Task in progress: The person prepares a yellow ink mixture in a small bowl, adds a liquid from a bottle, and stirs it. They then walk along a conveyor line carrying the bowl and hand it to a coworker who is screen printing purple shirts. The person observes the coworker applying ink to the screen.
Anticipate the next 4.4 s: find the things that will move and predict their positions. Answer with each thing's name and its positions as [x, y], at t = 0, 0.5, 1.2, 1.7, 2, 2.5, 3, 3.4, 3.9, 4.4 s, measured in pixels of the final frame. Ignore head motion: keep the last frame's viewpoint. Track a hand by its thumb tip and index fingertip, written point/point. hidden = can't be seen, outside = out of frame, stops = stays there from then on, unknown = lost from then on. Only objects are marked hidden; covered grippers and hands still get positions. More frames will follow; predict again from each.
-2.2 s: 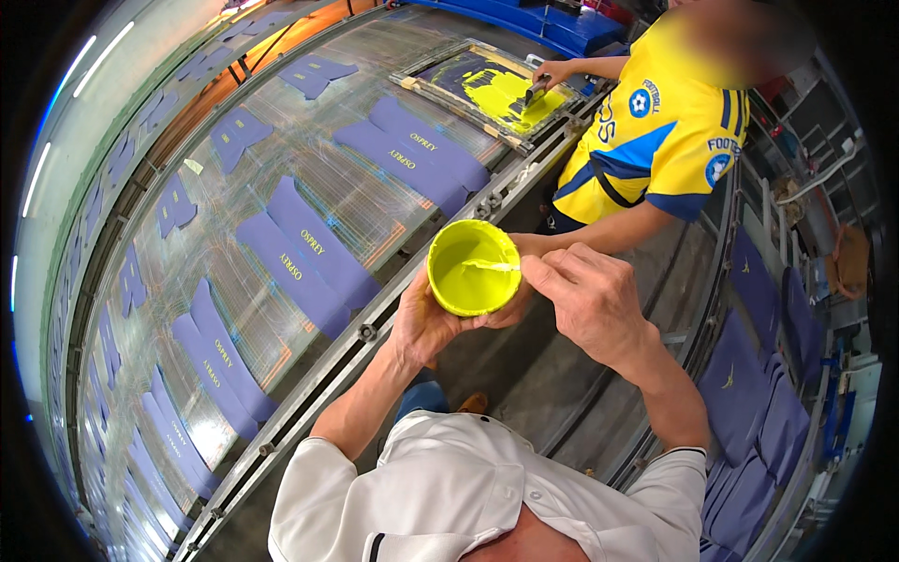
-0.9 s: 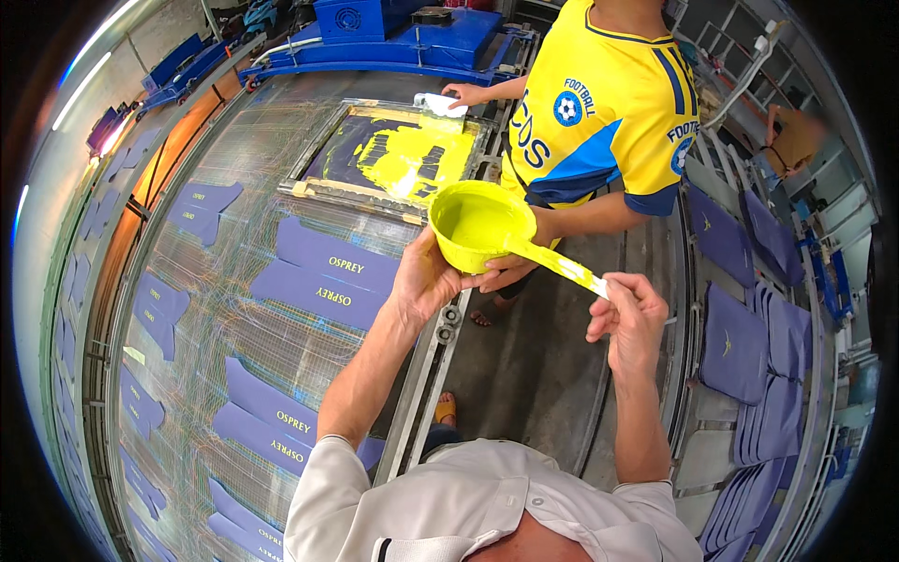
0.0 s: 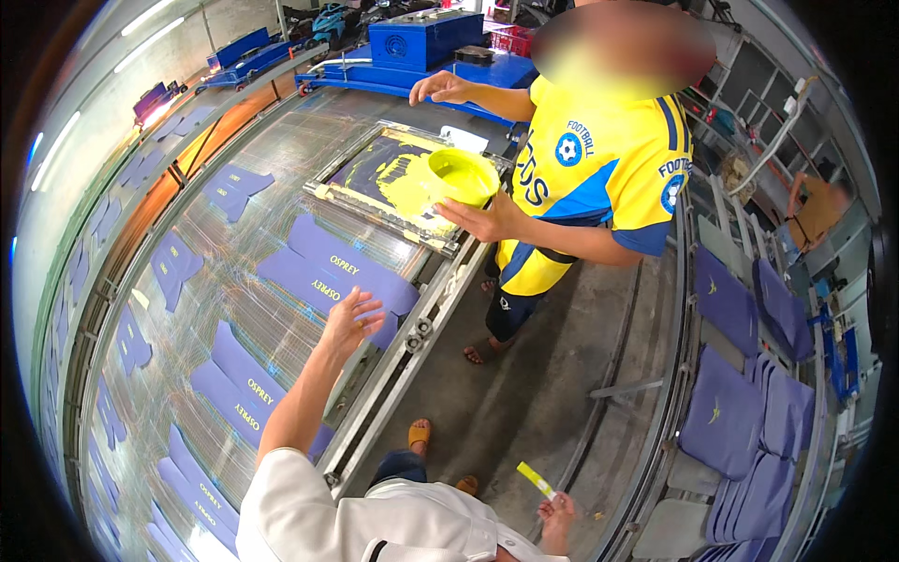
flat white stirring stick: [538, 482] [554, 483] [564, 417] [572, 370] [501, 130] stops
left hand: [357, 285]/[372, 294] [326, 360]/[342, 362] [339, 377]/[347, 374] [345, 380]/[353, 377] [356, 383]/[362, 380] [425, 419]/[428, 423] [434, 407]/[436, 419] [470, 406]/[468, 413] [573, 373]/[568, 376] [626, 258]/[625, 266]
right hand: [558, 495]/[559, 492] [563, 491]/[564, 489] [576, 415]/[580, 417] [591, 368]/[594, 367] [549, 355]/[554, 354] [518, 501]/[519, 504] [505, 449]/[506, 450] [528, 477]/[528, 478] [594, 417]/[598, 410] [684, 342]/[676, 340]

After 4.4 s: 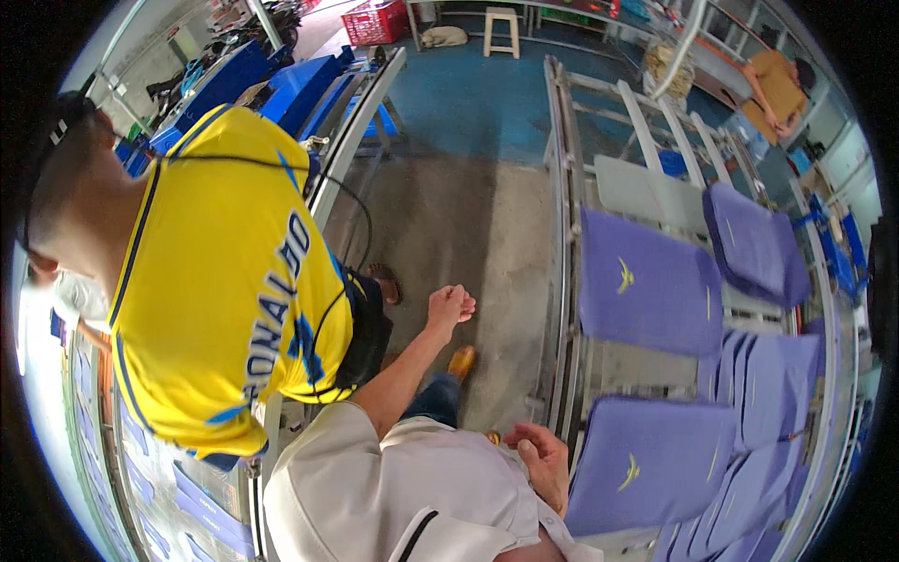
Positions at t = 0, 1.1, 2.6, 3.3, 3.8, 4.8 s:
left hand: [463, 287]/[466, 297] [436, 230]/[439, 233] [416, 278]/[421, 285] [458, 347]/[465, 352] [462, 399]/[467, 403] [467, 486]/[469, 482]
right hand: [521, 440]/[519, 426] [541, 181]/[544, 175] [438, 192]/[434, 192] [425, 210]/[422, 211] [414, 262]/[412, 259] [419, 342]/[421, 335]

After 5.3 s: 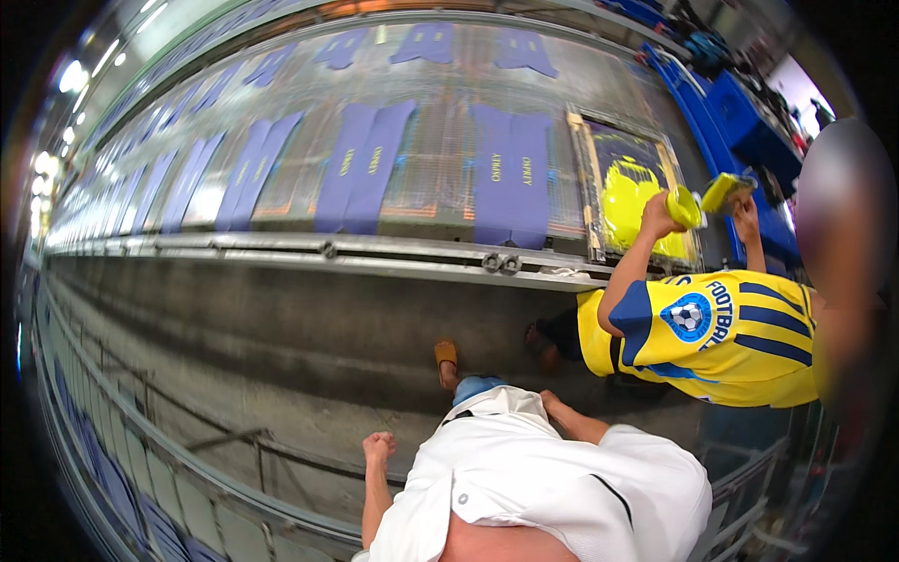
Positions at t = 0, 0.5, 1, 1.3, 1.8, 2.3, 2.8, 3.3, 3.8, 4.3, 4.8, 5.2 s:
left hand: [385, 435]/[389, 436] [338, 390]/[342, 391] [299, 366]/[300, 365] [308, 351]/[300, 351] [320, 351]/[318, 359] [305, 334]/[303, 342] [305, 337]/[303, 344] [302, 335]/[300, 342] [303, 335]/[302, 341] stops
right hand: [525, 401]/[530, 404] [480, 385]/[482, 385] [435, 382]/[442, 383] [432, 392]/[437, 388] [456, 392]/[460, 404] [436, 366]/[438, 374] [437, 371]/[437, 382] [432, 374]/[437, 382] stops

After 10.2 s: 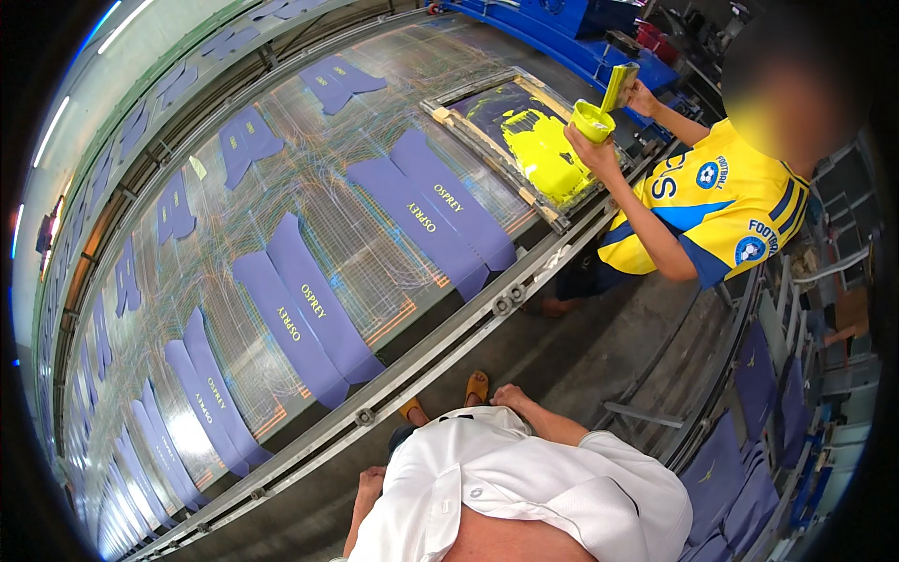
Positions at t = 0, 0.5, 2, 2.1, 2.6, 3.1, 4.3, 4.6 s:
small yellow ink bowl: [591, 121] [591, 121] [591, 121] [591, 121] [591, 121] [591, 121] [649, 422] [643, 448]
flat white stirring stick: hidden hidden hidden hidden [637, 167] [637, 167] [635, 394] [624, 431]
left hand: [384, 470]/[386, 472] [384, 469]/[386, 467] [439, 438]/[438, 430] [443, 436]/[442, 425] [471, 383]/[473, 374] [547, 407]/[550, 377] [594, 419]/[605, 389] [585, 441]/[605, 415]
right hand: [487, 405]/[493, 400] [486, 404]/[492, 400] [501, 406]/[504, 405] [505, 407]/[507, 406] [503, 440]/[504, 440] [555, 452]/[554, 441] [614, 432]/[646, 400] [598, 460]/[642, 434]

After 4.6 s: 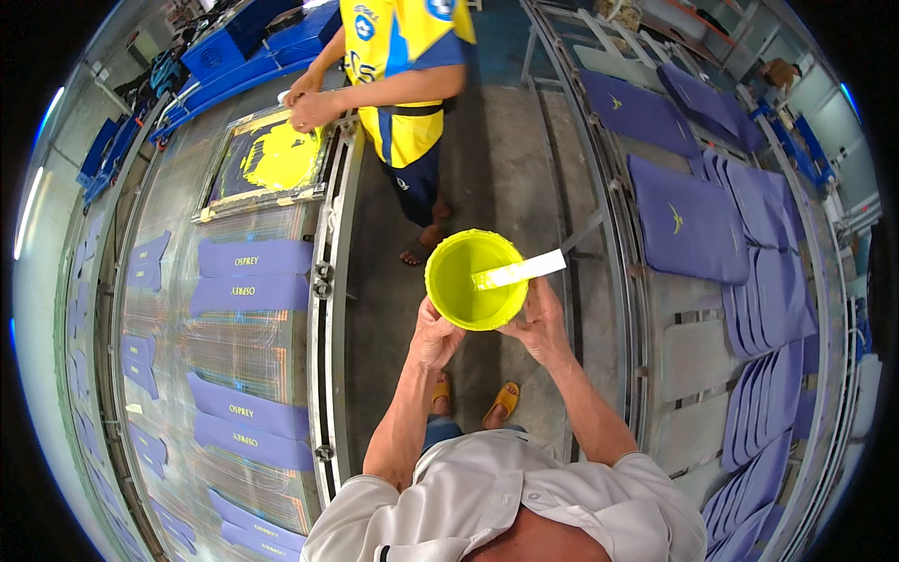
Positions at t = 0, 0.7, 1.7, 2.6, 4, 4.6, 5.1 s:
small yellow ink bowl: [476, 280] [610, 375] outside outside hidden hidden hidden
flat white stirring stick: [518, 271] [597, 384] outside outside hidden outside hidden
left hand: [453, 321]/[457, 282] [552, 356]/[575, 347] outside outside outside unknown
right hand: [490, 323]/[515, 260] [586, 423]/[620, 393] outside outside unknown

